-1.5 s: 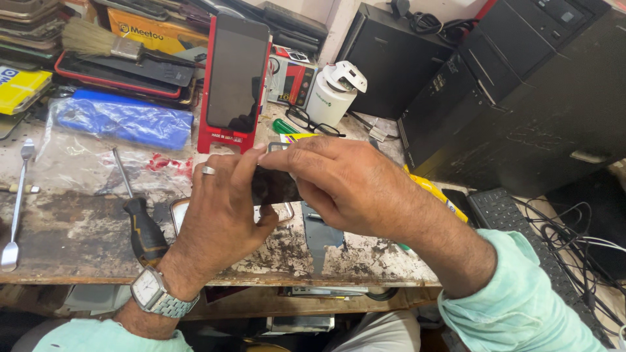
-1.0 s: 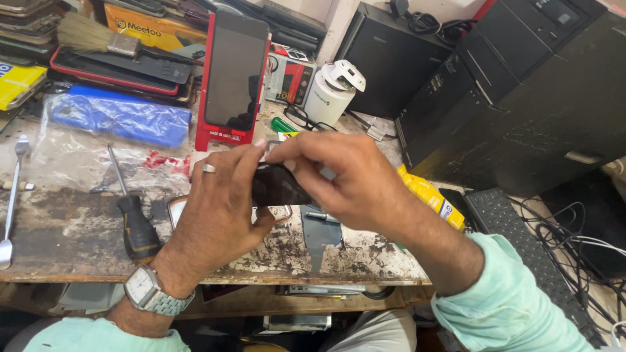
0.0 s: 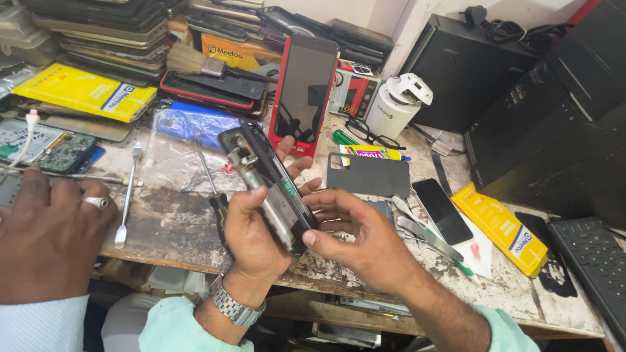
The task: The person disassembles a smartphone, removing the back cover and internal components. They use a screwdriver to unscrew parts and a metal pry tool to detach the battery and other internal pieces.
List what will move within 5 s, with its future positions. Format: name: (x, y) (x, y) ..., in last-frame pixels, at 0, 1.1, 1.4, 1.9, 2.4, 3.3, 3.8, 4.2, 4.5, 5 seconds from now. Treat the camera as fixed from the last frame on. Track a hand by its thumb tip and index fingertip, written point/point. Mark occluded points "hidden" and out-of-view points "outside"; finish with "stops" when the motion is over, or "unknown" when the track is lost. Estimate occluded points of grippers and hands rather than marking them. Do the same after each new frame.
smartphone body with battery: (261, 190) (293, 226) (302, 236) (307, 241) (313, 244) (312, 240) (312, 243) (314, 240) (315, 240) (314, 234)
dark plastic phone frame: (279, 186) (299, 230) (305, 239) (310, 245) (313, 246) (314, 242) (313, 252) (314, 250) (316, 249) (313, 243)
black and silver motherboard cover plate: hidden (296, 172) (304, 182) (310, 189) (320, 196) (317, 194) (317, 196) (319, 195) (320, 194) (321, 189)
left hand: (263, 185)/(283, 141) (270, 231)/(324, 169) (276, 237)/(334, 188) (280, 241)/(338, 196) (281, 208)/(343, 200) (274, 199)/(339, 200) (275, 200)/(340, 199) (279, 199)/(341, 197) (285, 199)/(342, 199) (283, 192)/(347, 197)
right hand: (309, 239)/(304, 204) (354, 189)/(350, 157) (343, 184)/(333, 159) (338, 184)/(329, 167) (343, 187)/(341, 180) (349, 187)/(345, 177) (344, 191)/(339, 185) (344, 188)/(339, 184) (343, 189)/(339, 185) (362, 169)/(354, 173)

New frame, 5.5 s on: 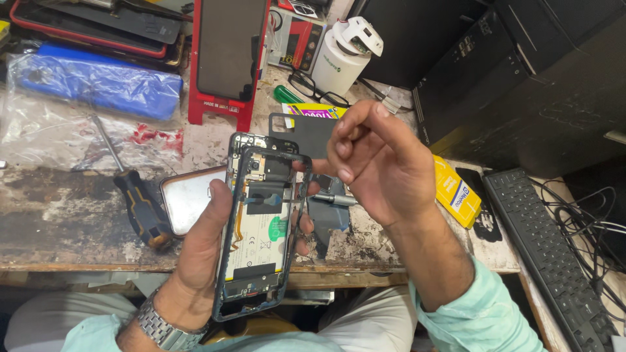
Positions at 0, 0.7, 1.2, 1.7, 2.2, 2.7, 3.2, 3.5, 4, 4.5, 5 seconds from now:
smartphone body with battery: (259, 217) (253, 218) (256, 222) (251, 222) (254, 251) (255, 248) (255, 248) (254, 248) (262, 245) (186, 235) (238, 230)
dark plastic phone frame: (262, 234) (259, 234) (264, 235) (257, 239) (256, 277) (257, 274) (258, 272) (258, 270) (265, 265) (184, 247) (241, 243)
black and silver motherboard cover plate: (265, 163) (256, 164) (260, 167) (253, 165) (268, 187) (267, 188) (266, 190) (267, 190) (274, 189) (184, 179) (239, 177)
small silver precision screwdriver: (338, 199) (338, 199) (338, 199) (338, 199) (338, 199) (338, 199) (338, 199) (338, 199) (338, 199) (338, 199) (337, 187)
left hand: (213, 177)/(296, 166) (219, 178)/(289, 167) (226, 180)/(293, 176) (199, 189)/(282, 181) (198, 245)/(295, 214) (208, 250)/(293, 214) (220, 239)/(292, 222) (215, 236)/(290, 216) (222, 227)/(292, 213) (173, 192)/(245, 177) (197, 188)/(268, 182)
right hand: (385, 109)/(350, 133) (376, 99)/(340, 124) (364, 112)/(338, 133) (310, 200)/(317, 186) (332, 200)/(324, 185) (314, 209)/(306, 183) (305, 211)/(302, 186) (301, 215)/(298, 187) (299, 214)/(300, 189) (397, 151)/(396, 143) (352, 199)/(358, 183)

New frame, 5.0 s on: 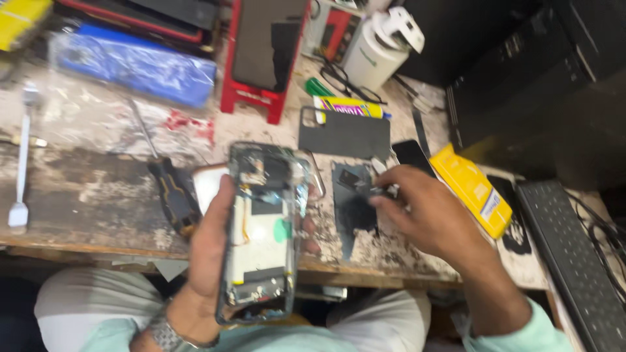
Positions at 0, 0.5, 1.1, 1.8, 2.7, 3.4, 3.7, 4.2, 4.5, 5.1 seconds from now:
smartphone body with battery: (262, 223) (265, 229) (267, 227) (267, 228) (267, 226) (241, 234) (250, 239) (252, 238) (225, 229) (264, 266)
dark plastic phone frame: (264, 237) (264, 242) (266, 239) (265, 240) (264, 238) (247, 247) (256, 252) (255, 249) (231, 244) (268, 285)
black and silver motherboard cover plate: (266, 169) (271, 175) (273, 174) (272, 175) (273, 174) (234, 178) (244, 182) (250, 182) (222, 172) (271, 200)
small silver precision screwdriver: (377, 192) (318, 171) (295, 162) hidden (301, 144) (374, 147) (333, 182) (374, 195) (376, 191) (365, 185)
left hand: (224, 177)/(295, 175) (231, 183)/(298, 189) (233, 181)/(295, 182) (237, 179)/(298, 188) (234, 180)/(297, 183) (197, 185)/(270, 173) (208, 190)/(280, 182) (212, 187)/(277, 180) (170, 189)/(256, 173) (224, 248)/(304, 229)
right hand: (376, 199)/(384, 182) (323, 181)/(330, 160) (292, 174)/(298, 156) (281, 157)/(274, 133) (279, 156)/(287, 138) (363, 156)/(359, 146) (318, 188)/(317, 178) (359, 197)/(356, 188) (367, 194)/(385, 191) (348, 209)/(330, 195)

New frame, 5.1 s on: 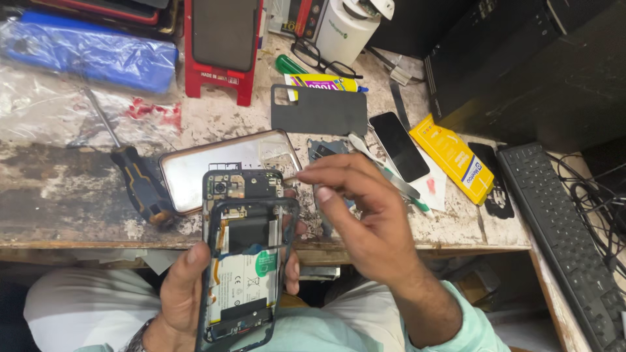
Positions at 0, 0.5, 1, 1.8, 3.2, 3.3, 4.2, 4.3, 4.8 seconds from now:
smartphone body with battery: (243, 256) (253, 260) (261, 218) (259, 221) (215, 243) (213, 247) (213, 259) (215, 263) (232, 267)
dark plastic phone frame: (247, 276) (257, 279) (269, 235) (267, 239) (227, 272) (227, 276) (233, 285) (233, 287) (238, 288)
black and silver motherboard cover plate: (246, 189) (261, 195) (276, 156) (283, 164) (276, 205) (277, 208) (273, 221) (269, 223) (284, 165)
small silver precision screwdriver: (342, 171) (322, 168) stops
left hand: (197, 241)/(283, 216) (217, 242)/(295, 236) (231, 198)/(304, 183) (224, 213)/(300, 187) (195, 281)/(270, 214) (192, 290)/(269, 216) (170, 306)/(278, 257) (174, 306)/(279, 256) (195, 295)/(285, 239)
right hand: (324, 193)/(305, 180) (310, 212)/(296, 187) (313, 162)/(312, 152) (320, 154)/(318, 145) (317, 203)/(319, 186) (316, 203)/(315, 187) (323, 216)/(315, 204) (310, 228)/(303, 216) (298, 161)/(292, 149)

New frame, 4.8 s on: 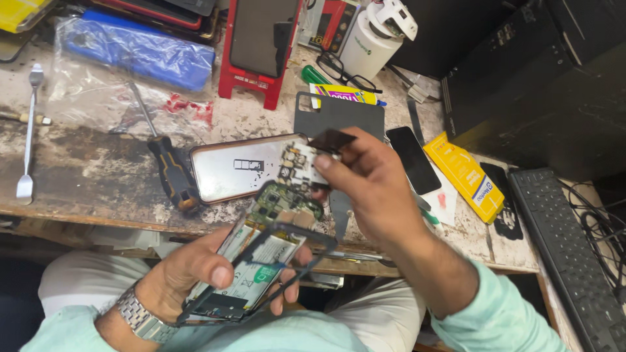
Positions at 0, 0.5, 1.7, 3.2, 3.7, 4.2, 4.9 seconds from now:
smartphone body with battery: (254, 254) (247, 254) (266, 231) (261, 191) (211, 180) (230, 182) (247, 178)
dark plastic phone frame: (258, 274) (250, 275) (270, 238) (303, 196) (324, 127) (291, 154) (295, 144)
black and silver motherboard cover plate: (308, 164) (322, 112) (261, 155) (261, 155) (261, 155) hidden hidden
left hand: (223, 274)/(302, 235) (206, 275)/(293, 224) (257, 217)/(299, 224) (218, 145)/(289, 146) (142, 152)/(225, 119) (170, 151)/(243, 124) (196, 144)/(272, 126)
right hand: (322, 162)/(316, 150) (327, 119)/(326, 107) (272, 217)/(271, 192) (288, 159)/(285, 142) (311, 97)/(310, 88) (287, 133)/(281, 119) (291, 236)/(291, 211)

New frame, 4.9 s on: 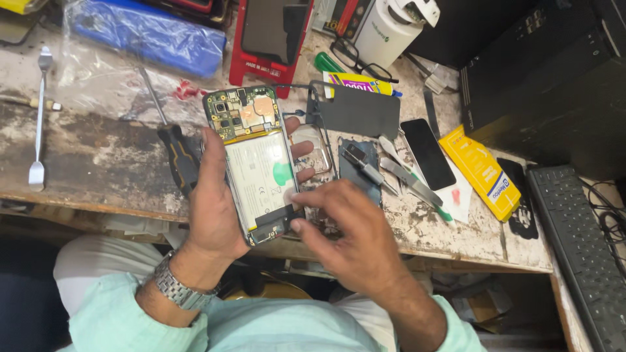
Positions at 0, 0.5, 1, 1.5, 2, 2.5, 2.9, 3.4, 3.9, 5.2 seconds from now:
smartphone body with battery: (252, 164) (260, 165) (263, 163) (259, 164) (258, 160) (259, 162) (275, 174) (284, 183) (277, 182) (266, 163)
left hand: (200, 128)/(279, 111) (206, 130)/(281, 111) (215, 127)/(294, 113) (210, 124)/(290, 115) (210, 129)/(278, 102) (216, 138)/(279, 109) (242, 154)/(285, 134) (258, 158)/(300, 141) (243, 145)/(299, 132) (229, 143)/(282, 120)
right hand: (297, 225)/(297, 199) (293, 229)/(295, 204) (294, 218)/(300, 211) (297, 229)/(304, 228) (291, 194)/(305, 166) (293, 179)/(301, 164) (304, 159)/(309, 139) (311, 161)/(311, 146) (319, 169)/(329, 154) (303, 181)/(309, 175)

